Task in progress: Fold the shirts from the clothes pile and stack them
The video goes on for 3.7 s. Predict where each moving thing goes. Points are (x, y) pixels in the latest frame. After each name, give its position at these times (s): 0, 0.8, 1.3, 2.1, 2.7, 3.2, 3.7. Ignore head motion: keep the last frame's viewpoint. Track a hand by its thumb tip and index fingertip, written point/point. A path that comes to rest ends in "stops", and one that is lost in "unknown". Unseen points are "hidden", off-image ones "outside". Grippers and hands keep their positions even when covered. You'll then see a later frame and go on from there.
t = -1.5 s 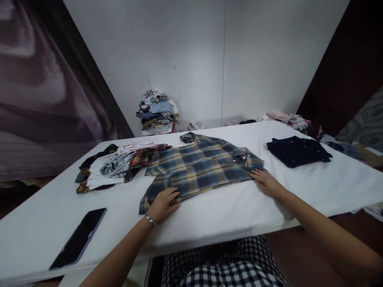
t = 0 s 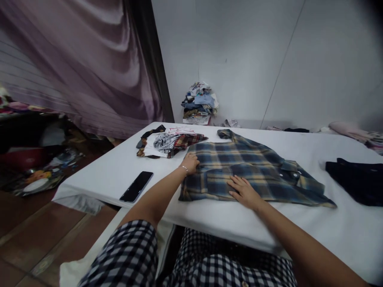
left hand: (195, 168)/(198, 167) (189, 167)/(190, 168) (186, 165)/(186, 163) (188, 173)/(187, 173) (184, 159)/(183, 160) (196, 156)/(196, 156) (194, 158)/(193, 159)
right hand: (230, 192)/(226, 183) (208, 174)/(205, 168) (209, 175)/(207, 172) (208, 171)/(205, 166) (211, 171)/(210, 163) (212, 161)/(212, 158) (204, 151)/(204, 151)

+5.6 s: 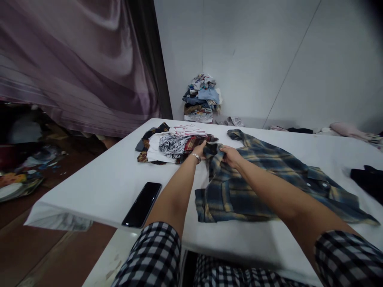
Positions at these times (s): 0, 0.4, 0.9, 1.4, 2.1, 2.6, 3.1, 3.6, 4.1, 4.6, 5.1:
blue and yellow plaid shirt: (269, 179) (269, 180) (266, 182) (260, 180) (265, 176) (267, 178) (267, 179) (266, 180) (264, 178) (260, 182) (253, 180)
left hand: (207, 141)/(209, 146) (212, 162)/(210, 159) (217, 148)/(216, 147) (219, 157)/(218, 160) (200, 171)/(198, 174) (206, 164)/(205, 166) (205, 175)/(201, 176) (202, 165)/(201, 163) (228, 171)/(221, 162) (227, 176)/(219, 168) (226, 177)/(219, 168)
right hand: (219, 150)/(219, 148) (220, 149)/(220, 148) (216, 149)/(213, 140) (224, 139)/(221, 137) (216, 146)/(212, 145) (223, 166)/(219, 167) (258, 195)/(253, 187) unknown

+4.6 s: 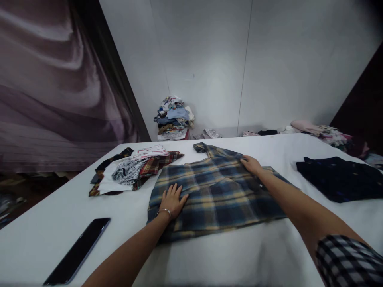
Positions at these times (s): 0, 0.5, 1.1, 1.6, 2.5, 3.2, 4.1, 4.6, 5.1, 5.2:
blue and yellow plaid shirt: (221, 194) (219, 192) (222, 190) (223, 193) (219, 200) (217, 201) (218, 194) (220, 200) (227, 203) (228, 205)
right hand: (241, 160)/(240, 157) (233, 153)/(236, 152) (227, 143)/(226, 142) (225, 152)/(219, 148) (214, 181)/(210, 178) (225, 158)/(221, 154) (247, 109)/(247, 104) (263, 113)/(266, 98) (312, 168)/(313, 153) (319, 162)/(324, 148)

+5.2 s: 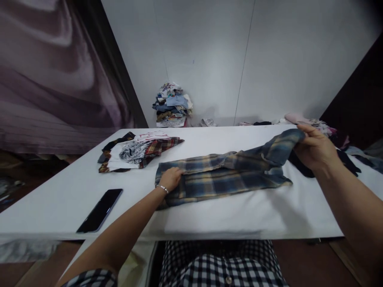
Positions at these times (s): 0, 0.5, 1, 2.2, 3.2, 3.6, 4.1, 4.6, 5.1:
blue and yellow plaid shirt: (223, 175) (223, 176) (219, 176) (215, 176) (215, 177) (217, 176) (214, 179) (210, 179) (210, 177)
left hand: (179, 175)/(184, 174) (175, 177)/(178, 175) (184, 181)/(185, 178) unknown
right hand: (293, 139)/(298, 129) (282, 150)/(284, 142) (275, 141)/(276, 131) (246, 155)/(247, 156) (242, 154)/(242, 152) (246, 153)/(243, 150) (237, 151)/(237, 150) (248, 150)/(249, 151) (230, 161)/(229, 156)

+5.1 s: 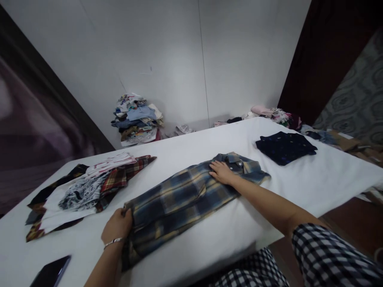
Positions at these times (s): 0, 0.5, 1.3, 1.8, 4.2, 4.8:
blue and yellow plaid shirt: (193, 195) (192, 196) (194, 196) (196, 195) (195, 195) (202, 193)
right hand: (211, 171)/(209, 165) (229, 154)/(233, 152) (226, 150)/(224, 147) (226, 156)/(225, 155) (226, 162)/(223, 155) (212, 175)/(210, 166)

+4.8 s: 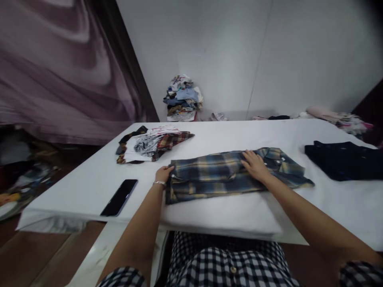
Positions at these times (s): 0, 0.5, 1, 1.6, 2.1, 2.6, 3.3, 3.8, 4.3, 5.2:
blue and yellow plaid shirt: (230, 173) (240, 172) (238, 177) (241, 176) (239, 178) (237, 176) (241, 176) (231, 174) (225, 175) (241, 172)
right hand: (244, 161)/(243, 153) (223, 176)/(223, 167) (200, 202)/(195, 188) (200, 190)/(197, 192) (201, 198)/(196, 198) (200, 196)/(198, 198) (201, 200)/(196, 199) (218, 181)/(220, 170) (231, 171)/(233, 161) (208, 181)/(206, 172)

